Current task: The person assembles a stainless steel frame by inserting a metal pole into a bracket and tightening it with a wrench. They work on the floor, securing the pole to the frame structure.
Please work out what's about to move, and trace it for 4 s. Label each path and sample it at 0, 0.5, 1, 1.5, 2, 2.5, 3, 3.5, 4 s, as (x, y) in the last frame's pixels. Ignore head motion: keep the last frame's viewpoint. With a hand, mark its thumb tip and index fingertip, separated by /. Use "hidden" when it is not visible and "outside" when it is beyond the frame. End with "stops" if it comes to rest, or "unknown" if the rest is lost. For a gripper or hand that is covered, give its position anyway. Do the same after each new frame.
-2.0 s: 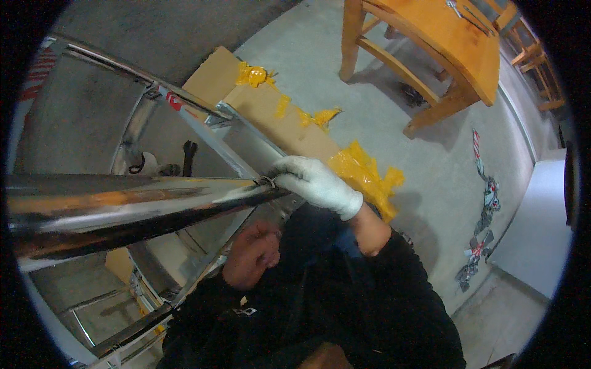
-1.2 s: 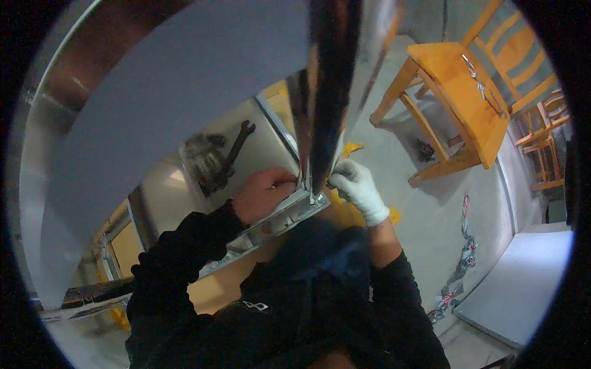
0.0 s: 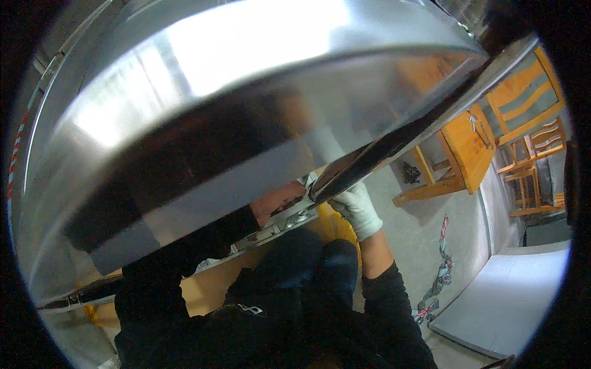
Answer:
left hand: (311, 191)/(308, 194) (301, 198)/(297, 203) (300, 191)/(302, 198) (310, 207)/(319, 198) (288, 190)/(291, 190) (259, 206)/(259, 207) (254, 204)/(253, 207) (255, 195)/(256, 197) (267, 191)/(265, 196)
right hand: (333, 190)/(332, 191) (332, 191)/(333, 190) (333, 192)/(329, 193) (328, 189)/(323, 190) (330, 191)/(327, 187) (326, 200)/(325, 191) (320, 209)/(314, 188) (331, 196)/(325, 183) (329, 201)/(322, 190)

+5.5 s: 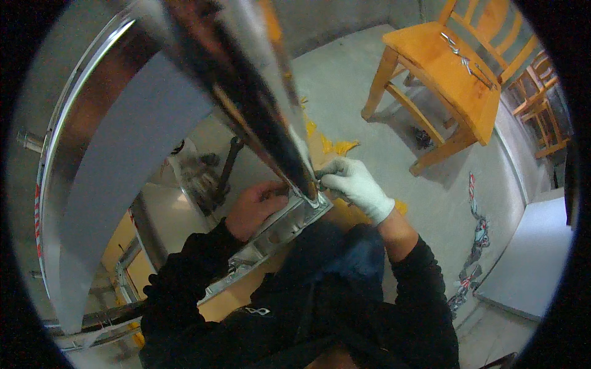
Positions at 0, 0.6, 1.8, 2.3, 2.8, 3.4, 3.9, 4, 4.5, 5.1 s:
shiny steel pole: (254, 97) (254, 97) (254, 97) (254, 97) (254, 97) (254, 97) (254, 97) (254, 97) (254, 97) (300, 97)
left hand: (283, 201)/(287, 193) (297, 212)/(291, 188) (296, 210)/(298, 190) (301, 215)/(296, 189) (304, 211)/(295, 188) (303, 214)/(295, 191) (302, 212)/(293, 191) (303, 212)/(294, 189) (300, 214)/(292, 193) (320, 194)/(295, 133)

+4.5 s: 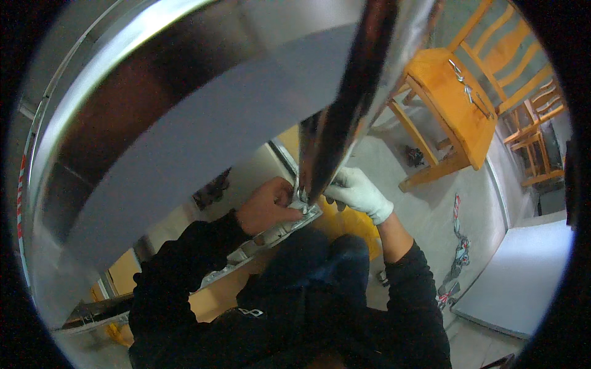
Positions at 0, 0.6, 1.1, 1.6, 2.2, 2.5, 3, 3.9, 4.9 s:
shiny steel pole: (356, 101) (316, 102) (339, 103) (341, 103) (283, 95) (314, 98) (374, 107) hidden hidden
left hand: (298, 218)/(290, 196) (331, 200)/(315, 138) (345, 188)/(345, 145) (348, 188)/(344, 155) (343, 191)/(339, 168) (342, 189)/(339, 158) (358, 175)/(351, 136) unknown

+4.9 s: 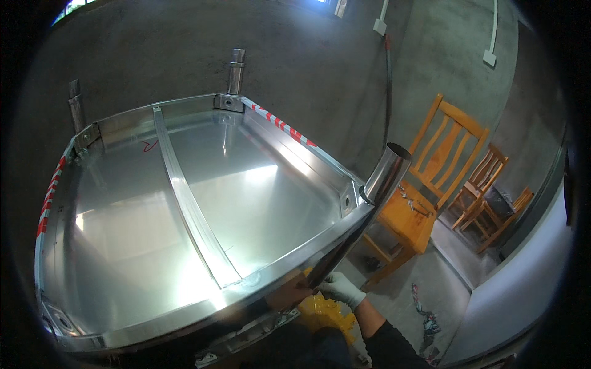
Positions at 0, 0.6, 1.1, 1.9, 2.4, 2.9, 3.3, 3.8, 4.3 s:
left hand: (313, 295)/(306, 291) (294, 294)/(292, 292) (291, 295)/(290, 293) (292, 292)/(292, 291) (295, 288)/(296, 286) (299, 300)/(287, 287) (297, 294)/(290, 289) (299, 299)/(285, 288) (296, 294)/(286, 283)

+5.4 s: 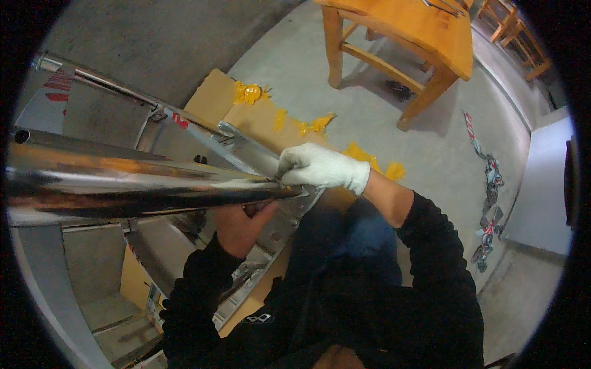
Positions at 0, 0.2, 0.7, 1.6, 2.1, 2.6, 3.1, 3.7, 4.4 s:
shiny steel pole: (143, 183) (143, 183) (143, 183) (143, 183) (143, 183) (143, 183) (143, 183) (143, 183) (250, 90)
right hand: (286, 181)/(282, 176) (284, 178)/(283, 177) (293, 180)/(287, 174) (298, 179)/(289, 174) (295, 178)/(290, 177) (295, 177)/(291, 175) (293, 175)/(292, 175) (295, 185)/(293, 176) (270, 205)/(285, 175)

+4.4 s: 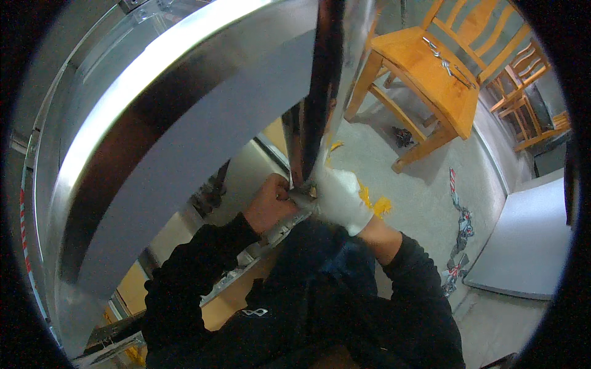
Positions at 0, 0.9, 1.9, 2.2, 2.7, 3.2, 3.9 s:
shiny steel pole: (323, 97) (322, 102) (313, 101) (317, 93) (332, 92) (330, 72) (370, 103)
left hand: (300, 207)/(288, 190) (299, 205)/(280, 186) (337, 173)/(330, 152) (335, 174)/(329, 153) (336, 181)/(333, 159) (335, 179)/(326, 154) (290, 191)/(288, 186)
right hand: (295, 199)/(313, 178) (310, 200)/(314, 177) (314, 199)/(313, 181) (320, 188)/(317, 181) (322, 192)/(320, 184) (322, 188)/(317, 183) (322, 188)/(323, 185)

